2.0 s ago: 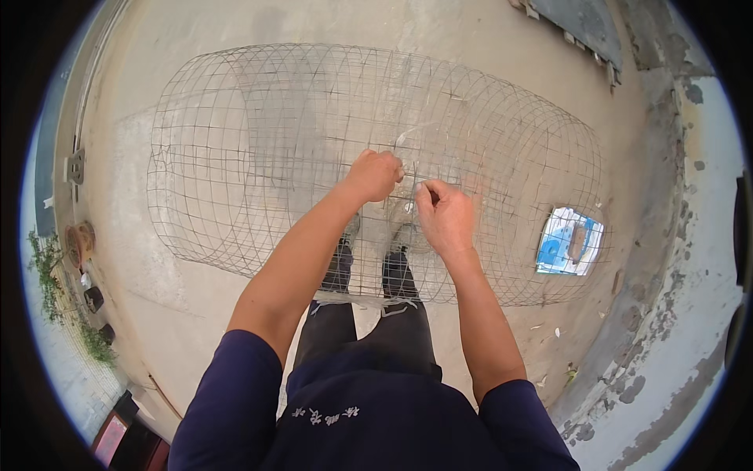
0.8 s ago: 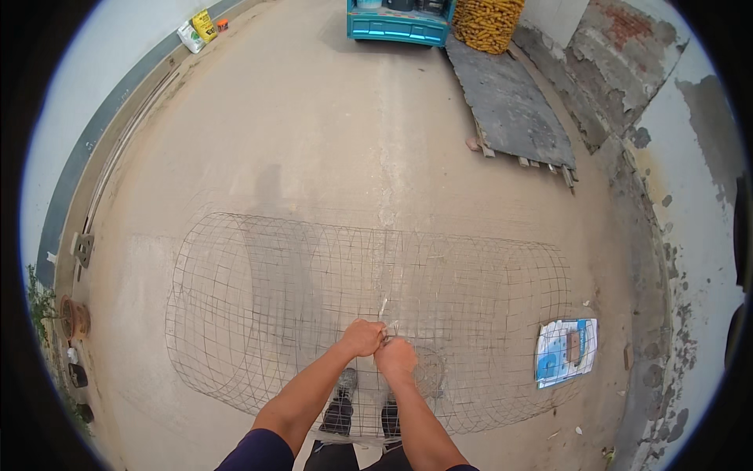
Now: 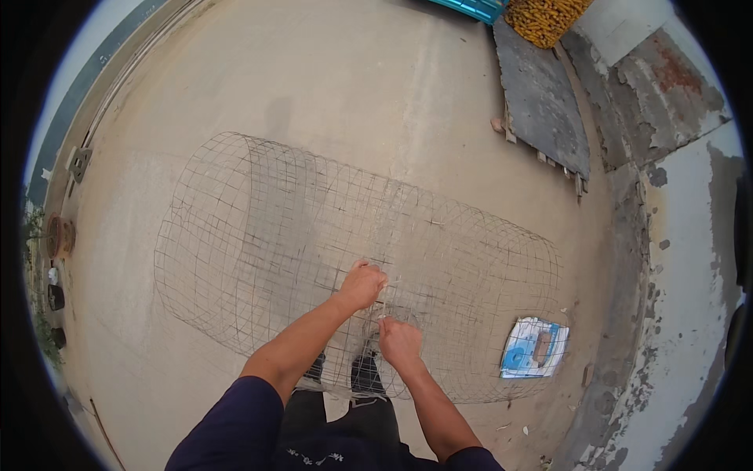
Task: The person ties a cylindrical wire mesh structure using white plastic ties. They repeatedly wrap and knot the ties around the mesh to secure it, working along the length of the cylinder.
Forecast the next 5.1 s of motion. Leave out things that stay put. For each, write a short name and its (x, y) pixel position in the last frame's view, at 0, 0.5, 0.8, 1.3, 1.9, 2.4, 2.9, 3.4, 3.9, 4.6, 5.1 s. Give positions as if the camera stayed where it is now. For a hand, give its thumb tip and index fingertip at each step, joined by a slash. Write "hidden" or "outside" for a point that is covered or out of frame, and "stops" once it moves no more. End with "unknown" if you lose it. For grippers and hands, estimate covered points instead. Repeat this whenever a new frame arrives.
wire mesh cylinder: (353, 271) (357, 280) (359, 280) (366, 283) (372, 284) (375, 276) (373, 273) (374, 272) (382, 271) (384, 274) (377, 272)
white plastic tie: (384, 301) (402, 277) (401, 273) (394, 293) (397, 284) (403, 285) (405, 258) (400, 267) (387, 274) (380, 263) (382, 240)
left hand: (382, 283)/(379, 287) (393, 289)/(394, 289) (393, 289)/(399, 280) (393, 288)/(390, 289) (397, 271)/(391, 280) (400, 277)/(401, 276) (404, 272)/(405, 275) (403, 263)/(402, 267) (398, 272)/(399, 270) (403, 263)/(404, 260) (389, 238)/(386, 240)
right hand: (379, 323)/(386, 330) (407, 247)/(407, 257) (411, 250)/(404, 258) (391, 304)/(397, 300) (387, 303)/(389, 313) (395, 303)/(400, 310) (409, 252)/(408, 253) (403, 270)/(409, 268) (409, 273)/(411, 265) (411, 265)/(410, 267) (414, 274)/(416, 275)

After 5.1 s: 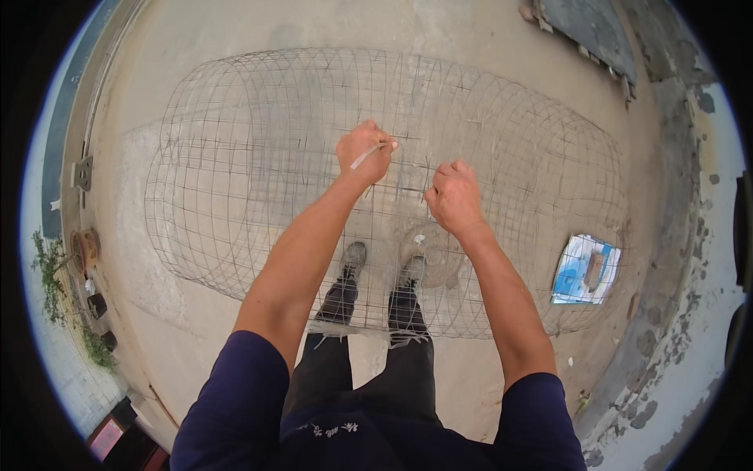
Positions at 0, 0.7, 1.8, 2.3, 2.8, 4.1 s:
wire mesh cylinder: (382, 192) (391, 187) (396, 180) (391, 181) (356, 199) (408, 247)
white plastic tie: (382, 147) (420, 160) (416, 146) (413, 154) (412, 101) (412, 101)
bundle of white plastic ties: (359, 332) (359, 332) (359, 332) (359, 332) (359, 332) (376, 307)
left hand: (392, 143)/(388, 146) (419, 163)/(414, 165) (411, 148)/(411, 144) (397, 158)/(387, 163) (331, 169)/(329, 155) (322, 169)/(319, 146)
right hand: (433, 189)/(436, 190) (427, 157)/(432, 155) (423, 149)/(415, 145) (441, 151)/(444, 151) (443, 159)/(446, 155) (374, 325)/(378, 325)

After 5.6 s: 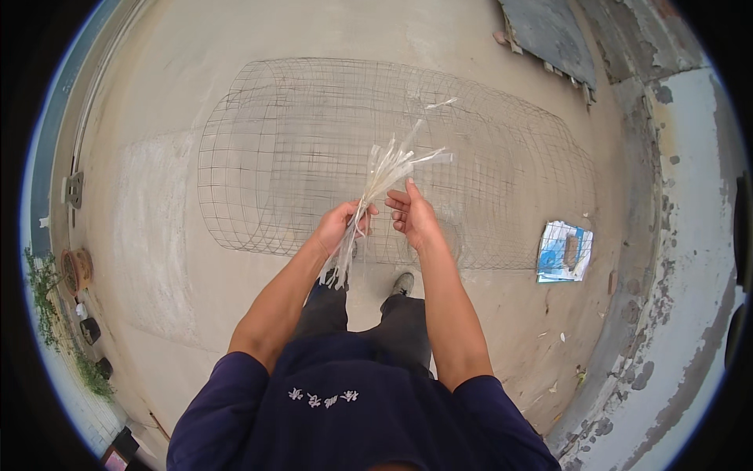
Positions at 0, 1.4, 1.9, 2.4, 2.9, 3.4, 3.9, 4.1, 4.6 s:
wire mesh cylinder: (388, 165) (475, 191) (478, 211) (474, 213) (466, 211) (472, 214) (463, 211) (474, 216) (475, 215)
bundle of white plastic ties: (372, 194) (504, 216) (496, 260) (488, 296) stops
white plastic tie: hidden (575, 279) (532, 212) (528, 228) (532, 228) (538, 232) (539, 208) (522, 212) (509, 213)
left hand: (358, 208)/(375, 213) (480, 240)/(480, 221) (478, 281)/(474, 266) (499, 203)/(498, 193) (489, 200)/(483, 197) (506, 219)/(500, 217) (499, 219)/(497, 218) (494, 221)/(497, 219) (499, 217)/(502, 201)
right hand: (400, 187)/(390, 194) (569, 283)/(567, 284) (535, 217)/(534, 215) (531, 235)/(530, 237) (535, 237)/(533, 235) (542, 245)/(541, 243) (544, 215)/(543, 212) (525, 214)/(526, 211) (514, 218)/(517, 216)

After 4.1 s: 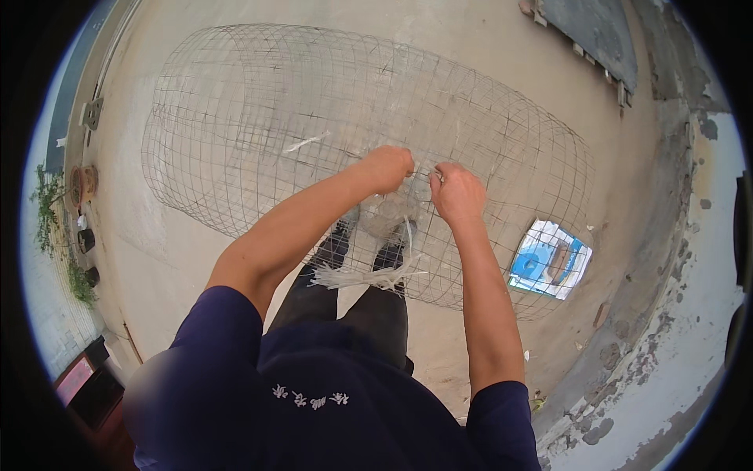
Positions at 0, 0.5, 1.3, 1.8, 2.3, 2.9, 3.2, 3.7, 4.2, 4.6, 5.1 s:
wire mesh cylinder: (367, 165) (367, 164) (371, 160) (368, 154) (363, 155) (362, 154) (363, 150) (362, 154) (355, 155) (362, 160) (375, 160)
white plastic tie: (433, 173) (417, 171) (416, 169) (412, 163) (413, 162) (446, 152) (463, 147) (494, 139) (456, 137) (448, 205) (412, 183)
left hand: (394, 177)/(403, 177) (398, 173)/(402, 152) (402, 168)/(403, 143) (399, 162)/(405, 140) (398, 165)/(408, 138) (398, 158)/(409, 135) (404, 152)/(408, 127) (412, 155)/(411, 132) (414, 162)/(406, 156) (409, 164)/(403, 162) (411, 158)/(404, 160)
right hand: (436, 176)/(441, 172) (421, 179)/(432, 179) (413, 178)/(434, 179) (410, 165)/(432, 160) (415, 164)/(422, 151) (416, 158)/(428, 151) (415, 152)/(430, 149) (494, 148)/(491, 148) (448, 165)/(445, 151) (444, 215)/(446, 209) (413, 208)/(418, 216)

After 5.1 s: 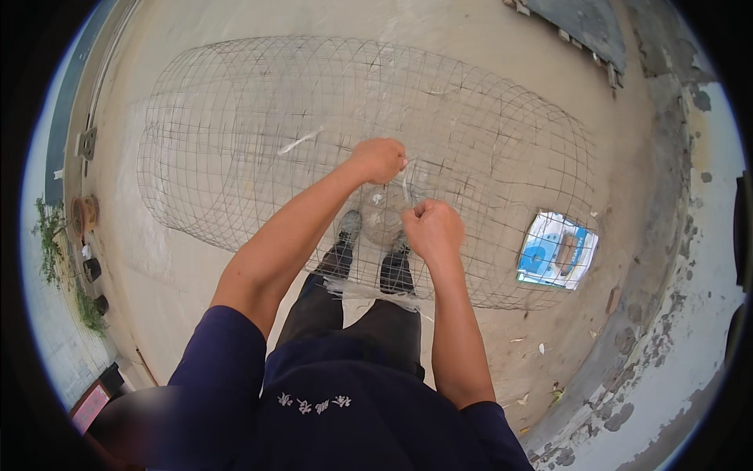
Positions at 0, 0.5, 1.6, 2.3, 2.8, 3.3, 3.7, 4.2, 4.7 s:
wire mesh cylinder: (367, 168) (378, 170) (371, 169) (380, 168) (368, 169) (365, 172) (363, 175) (359, 174) (353, 173)
white plastic tie: (407, 188) (403, 174) (399, 184) (405, 169) (407, 170) (398, 183) (403, 189) (402, 203) (411, 183)
left hand: (403, 162)/(397, 165) (402, 162)/(397, 163) (399, 161)/(392, 172) (405, 147)/(405, 152) (398, 167)/(402, 167) (393, 173)/(398, 171) (404, 178)/(399, 177) (399, 180)/(396, 176) (398, 182)/(393, 176)
right hand: (410, 214)/(417, 221) (412, 178)/(415, 188) (406, 186)/(403, 187) (406, 188)/(415, 175) (408, 176)/(410, 176) (397, 193)/(396, 195) (401, 200)/(396, 200) (387, 216)/(398, 211) (414, 203)/(419, 183)

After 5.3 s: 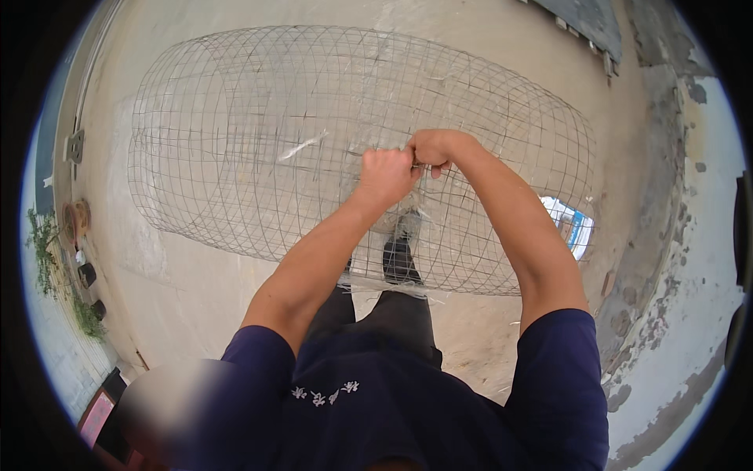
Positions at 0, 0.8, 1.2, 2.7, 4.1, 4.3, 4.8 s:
wire mesh cylinder: (365, 159) (355, 157) (366, 161) (368, 155) (369, 153) (370, 152) (378, 149)
white plastic tie: (421, 166) (417, 149) (405, 152) (412, 147) (393, 128) (407, 135) (411, 161)
left hand: (415, 172)/(404, 168) (415, 168)/(407, 168) (409, 169)/(397, 174) (414, 162)/(410, 160) (412, 162)/(409, 158) (412, 164)/(411, 160) (412, 152)/(403, 160)
right hand: (418, 160)/(413, 170) (420, 143)/(420, 133) (397, 147)/(399, 142) (414, 142)/(423, 136) (422, 138)/(434, 135) (415, 145)/(424, 139) (406, 169)/(405, 178)

